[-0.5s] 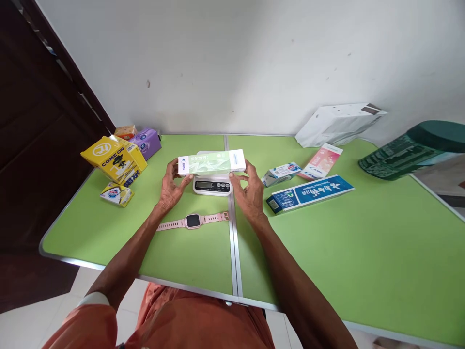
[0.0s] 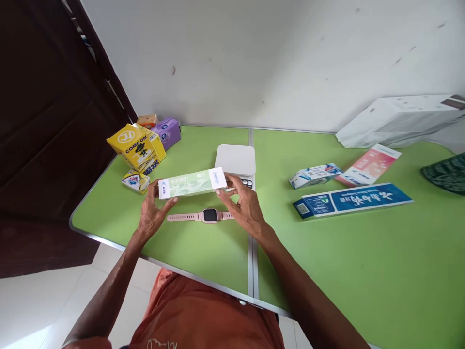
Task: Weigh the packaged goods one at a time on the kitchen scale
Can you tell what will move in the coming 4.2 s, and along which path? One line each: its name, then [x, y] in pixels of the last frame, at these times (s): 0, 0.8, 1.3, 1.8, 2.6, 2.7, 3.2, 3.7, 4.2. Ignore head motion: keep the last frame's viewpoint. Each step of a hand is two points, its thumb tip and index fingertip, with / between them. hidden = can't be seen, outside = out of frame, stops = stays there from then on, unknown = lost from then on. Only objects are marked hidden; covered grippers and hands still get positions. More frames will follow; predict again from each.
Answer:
light green and white toothpaste box: [193, 182] [169, 189] [128, 177] [130, 174] stops
blue toothpaste box: [352, 202] [352, 202] [352, 202] [352, 202] [332, 207] [324, 197] [233, 158] stops
left hand: [177, 197]/[163, 182] [155, 200]/[143, 182] [119, 181]/[113, 169] unknown
right hand: [216, 190]/[216, 176] [189, 194]/[191, 181] [147, 192]/[146, 177] [254, 193]/[250, 185] [415, 204]/[406, 206] [409, 200]/[399, 198] [271, 161]/[272, 156] [272, 166]/[270, 162] [273, 167]/[267, 163]

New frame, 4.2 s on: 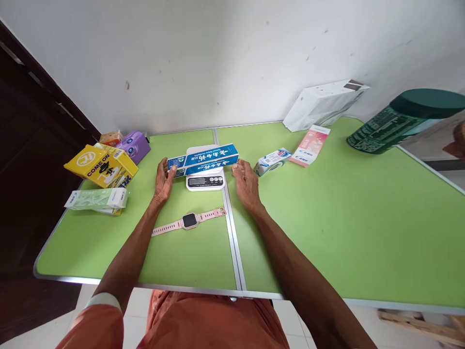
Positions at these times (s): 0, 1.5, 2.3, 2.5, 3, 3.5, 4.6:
left hand: [174, 166]/[168, 157] [175, 166]/[174, 165] [176, 166]/[175, 166] [176, 166]/[175, 166] [176, 166]/[175, 167] [176, 165]/[175, 167] [177, 166]/[178, 164]
right hand: [234, 163]/[232, 160] [231, 164]/[229, 162] [230, 164]/[228, 162] [229, 165]/[229, 162] [227, 166]/[229, 162] [227, 167]/[229, 162] [208, 166]/[214, 154]

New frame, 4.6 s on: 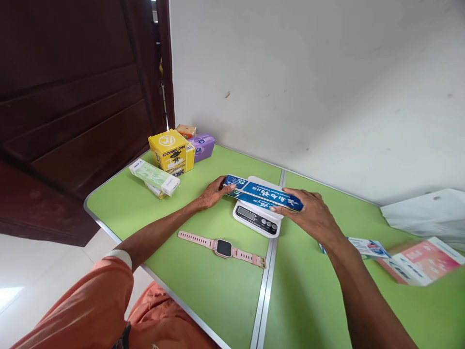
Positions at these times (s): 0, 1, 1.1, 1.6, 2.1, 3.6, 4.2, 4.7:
blue toothpaste box: [262, 195] [152, 166] stops
white and blue soap box: [365, 249] [365, 249] [365, 249] [365, 249] [365, 249] [359, 244] [274, 186] [267, 190]
right hand: [269, 203]/[277, 193] [159, 179]/[170, 168] [158, 178]/[168, 168] [192, 189]/[204, 168] [279, 202]/[295, 194] [395, 256]/[366, 239] [295, 200]/[287, 185] [290, 205]/[292, 195]

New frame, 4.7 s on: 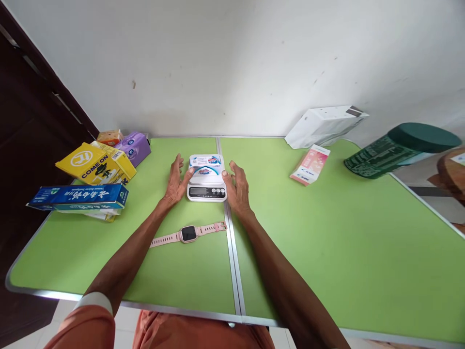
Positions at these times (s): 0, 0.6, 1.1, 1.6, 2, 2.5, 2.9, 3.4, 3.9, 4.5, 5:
left hand: [193, 168]/[182, 154] [190, 169]/[187, 161] [190, 169]/[190, 163] [191, 170]/[190, 164] [193, 171]/[191, 165] [194, 171]/[190, 165] [194, 172]/[190, 164] [195, 173]/[191, 165] [197, 176]/[190, 164] [206, 179]/[192, 158] [204, 174]/[199, 163]
right hand: [224, 171]/[226, 161] [225, 172]/[223, 162] [224, 172]/[221, 163] [225, 172]/[221, 164] [224, 172]/[220, 165] [224, 172]/[220, 165] [224, 172]/[220, 165] [224, 173]/[220, 166] [220, 175]/[220, 165] [215, 178]/[216, 167] [213, 177]/[217, 167]

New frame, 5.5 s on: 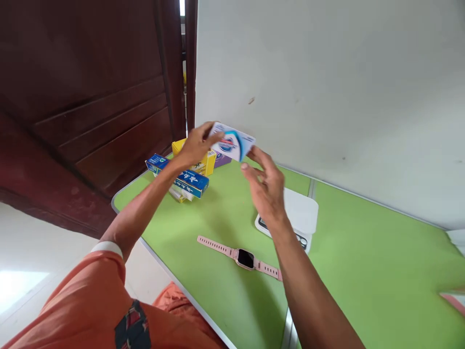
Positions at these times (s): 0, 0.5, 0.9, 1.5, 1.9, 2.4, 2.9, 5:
white and blue soap box: [232, 142] [192, 134] [191, 143] [191, 138] stops
pink and white toothpaste box: [455, 302] [455, 302] [455, 302] [455, 302] [455, 302] outside [403, 264] [295, 202]
left hand: [229, 130]/[224, 132] [185, 119]/[183, 133] [183, 129]/[181, 140] [327, 216]/[322, 200] outside [456, 304]/[461, 289] [370, 256]/[385, 228] unknown
right hand: [241, 162]/[244, 146] [252, 177]/[254, 172] [265, 191]/[263, 189] [391, 267]/[374, 249] outside outside outside [341, 226]/[330, 209]

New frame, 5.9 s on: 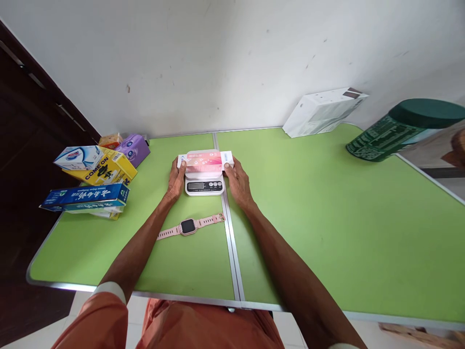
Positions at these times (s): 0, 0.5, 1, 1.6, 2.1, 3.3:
pink and white toothpaste box: [205, 162] [205, 162] [207, 165] [202, 163] [93, 197] [91, 189]
right hand: [226, 163]/[223, 155] [226, 163]/[224, 155] [227, 165]/[223, 158] [229, 161]/[224, 157] [132, 189]/[135, 177] [216, 176]/[212, 168]

